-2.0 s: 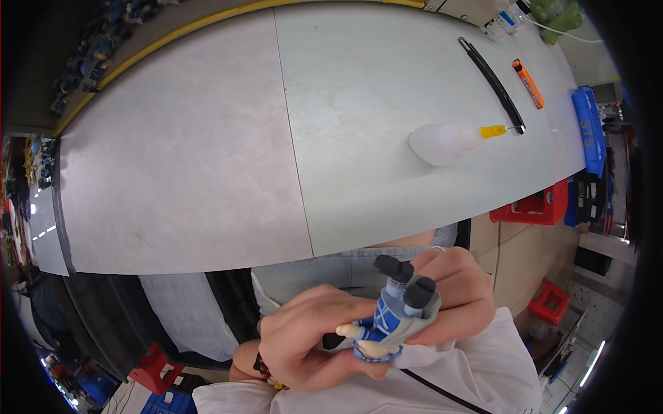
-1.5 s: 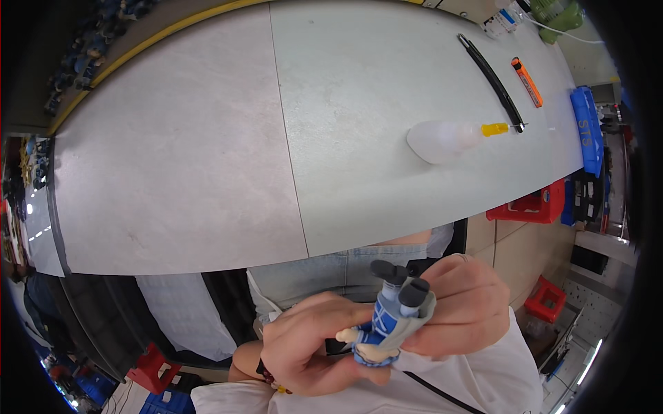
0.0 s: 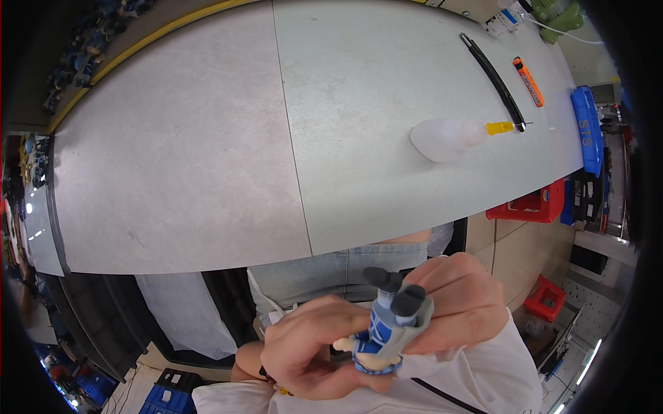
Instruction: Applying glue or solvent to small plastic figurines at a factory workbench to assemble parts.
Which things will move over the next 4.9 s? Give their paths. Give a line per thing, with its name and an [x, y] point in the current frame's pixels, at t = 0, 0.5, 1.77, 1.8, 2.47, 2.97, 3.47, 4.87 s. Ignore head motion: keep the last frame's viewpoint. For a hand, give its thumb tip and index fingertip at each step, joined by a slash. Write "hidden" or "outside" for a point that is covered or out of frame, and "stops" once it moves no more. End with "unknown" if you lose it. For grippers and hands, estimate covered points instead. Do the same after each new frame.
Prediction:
blue-haired figurine with gray cape: [387, 329] [397, 338] [405, 333] [405, 333] [401, 326] [402, 324] [400, 325] [402, 312]
crumpled white tissue: [443, 355] hidden hidden hidden hidden hidden hidden [475, 315]
left hand: [395, 374]/[375, 318] [397, 376]/[377, 325] [395, 380]/[390, 322] [395, 379]/[389, 321] [395, 370]/[384, 312] [396, 370]/[386, 314] [394, 372]/[380, 313] [387, 361]/[381, 298]
right hand: [404, 357]/[400, 339] [413, 366]/[408, 349] [412, 356]/[414, 359] [413, 356]/[414, 360] [413, 353]/[414, 348] [415, 354]/[414, 348] [409, 345]/[414, 343] [424, 330]/[426, 317]

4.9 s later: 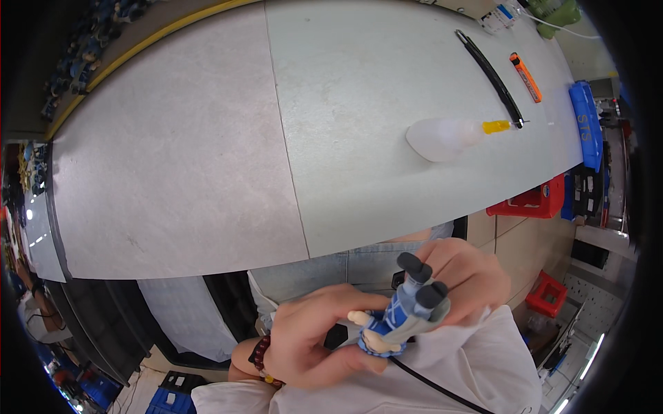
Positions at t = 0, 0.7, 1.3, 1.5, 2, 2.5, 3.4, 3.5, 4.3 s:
blue-haired figurine with gray cape: [400, 314] [365, 311] [394, 336] [397, 333] [393, 356] [386, 362] [385, 340] [385, 345] hidden
translucent glue bottle with yellow needle tip: [448, 138] [448, 138] [461, 147] [457, 149] [484, 163] [480, 166] [473, 171] [474, 170] [477, 154]
crumpled white tissue: [471, 317] [487, 107] stops
left hand: [387, 361]/[379, 300] [371, 369]/[355, 293] [368, 346]/[355, 310] [368, 343]/[354, 301] [352, 366]/[369, 308] [320, 356]/[367, 310] [347, 346]/[359, 298] [346, 348]/[363, 299] [146, 243]/[145, 237]
right hand: [422, 331]/[424, 318] [488, 165]/[528, 127] [447, 159]/[460, 148] [444, 163]/[457, 151] [476, 169]/[474, 149] unknown

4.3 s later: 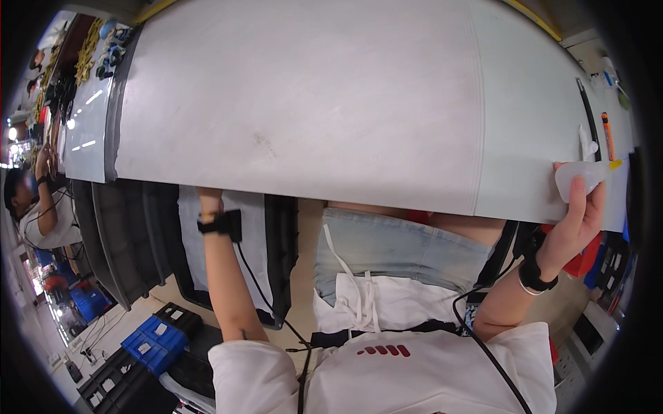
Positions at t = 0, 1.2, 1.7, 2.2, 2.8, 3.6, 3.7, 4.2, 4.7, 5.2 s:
blue-haired figurine with gray cape: hidden hidden hidden hidden hidden hidden hidden hidden [593, 53] [485, 235]
translucent glue bottle with yellow needle tip: [580, 178] [581, 176] [582, 169] [582, 167] [573, 159] [567, 179] [568, 179] [562, 179] [565, 187] [600, 238]
white crate liner sheet: [233, 248] [233, 226] [233, 223] [232, 218] [230, 213] [251, 249] stops
left hand: [210, 165]/[210, 159] [215, 261]/[203, 281] [211, 279]/[213, 283] [210, 288]/[206, 288] [208, 256]/[203, 264] [164, 236]/[155, 233] [152, 241]/[144, 233] outside unknown
right hand: [581, 178]/[578, 159] [583, 178]/[583, 158] [584, 172]/[584, 153] [585, 170]/[586, 149] [575, 164]/[580, 147] [566, 183]/[565, 181] [568, 184]/[566, 180] [559, 185]/[566, 177] [558, 191]/[569, 182] [596, 245]/[587, 204]

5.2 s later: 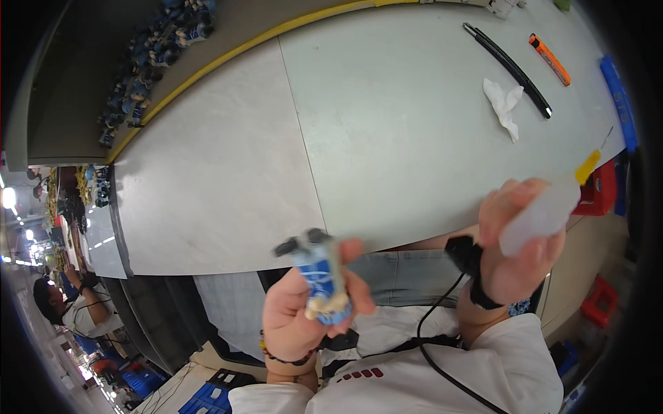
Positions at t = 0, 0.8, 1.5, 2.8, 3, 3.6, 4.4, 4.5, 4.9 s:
blue-haired figurine with gray cape: [320, 277] [335, 285] [336, 280] [309, 270] [310, 270] [362, 295] hidden hidden hidden
translucent glue bottle with yellow needle tip: [543, 216] [460, 338] [449, 333] [522, 296] [521, 292] [506, 316] [583, 258] [583, 260] [583, 269]
left hand: [310, 320]/[341, 246] [332, 322]/[343, 255] [335, 316]/[346, 260] [309, 307]/[327, 248] [308, 307]/[332, 251] [338, 328]/[341, 283] [361, 224]/[356, 211] [364, 223]/[358, 209] [357, 225]/[351, 209]
right hand: [527, 234]/[511, 178] [442, 391]/[431, 313] [441, 364]/[424, 312] [561, 327]/[516, 282] [561, 325]/[514, 280] [542, 346]/[499, 298] [602, 266]/[589, 242] unknown

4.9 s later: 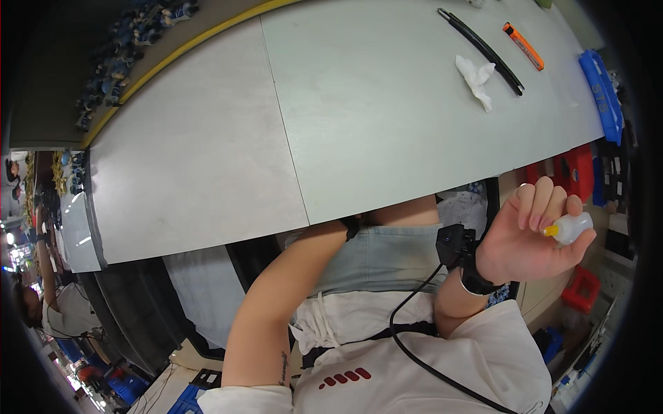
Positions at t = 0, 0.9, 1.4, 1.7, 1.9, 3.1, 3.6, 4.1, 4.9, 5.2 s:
blue-haired figurine with gray cape: hidden hidden [393, 270] [344, 275] [351, 253] [324, 283] [316, 273] [322, 284] [339, 269] [339, 261]
translucent glue bottle with yellow needle tip: [570, 228] [574, 229] [568, 218] [534, 237] [526, 245] [485, 294] [477, 298] [470, 305] [476, 316] [493, 295]
left hand: [330, 209]/[323, 193] [363, 221]/[359, 201] [388, 297]/[384, 245] [344, 304]/[344, 225] [353, 292]/[351, 199] [333, 304]/[333, 245] [331, 315]/[321, 248] [340, 345]/[324, 265] [348, 307]/[341, 254] [340, 286]/[346, 253]
right hand: [593, 236]/[571, 212] [595, 239]/[576, 213] [593, 229]/[571, 208] [572, 246]/[531, 227] [566, 262]/[521, 239] [465, 312]/[464, 283] [469, 359]/[459, 282] [451, 343]/[449, 284] [458, 375]/[442, 295] [489, 353]/[473, 279]

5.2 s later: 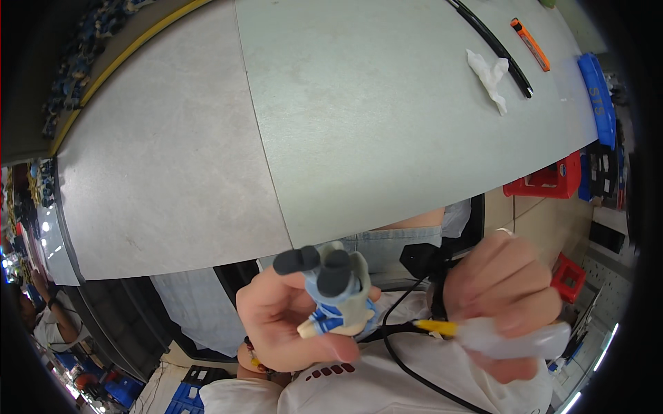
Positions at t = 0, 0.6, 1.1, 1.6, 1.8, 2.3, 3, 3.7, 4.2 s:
blue-haired figurine with gray cape: [337, 295] [345, 303] [368, 318] [368, 317] [367, 317] [369, 318] [365, 313] [303, 356] [320, 362]
translucent glue bottle with yellow needle tip: [508, 339] [479, 98] [479, 98] [479, 98] [479, 98] [479, 98] [479, 98] [559, 215] [485, 365]
left hand: [341, 329]/[343, 281] [320, 362]/[359, 291] [322, 373]/[340, 303] [331, 378]/[346, 296] [332, 381]/[344, 304] [337, 374]/[347, 302] [351, 373]/[361, 299] [356, 372]/[312, 314] [373, 346]/[318, 314]
right hand: [495, 388]/[488, 320] [514, 143]/[555, 117] [359, 360]/[410, 362] [366, 354]/[410, 354] [361, 351]/[402, 355] [368, 350]/[410, 353] [447, 298]/[506, 278] [562, 243]/[552, 143] outside/[470, 350]

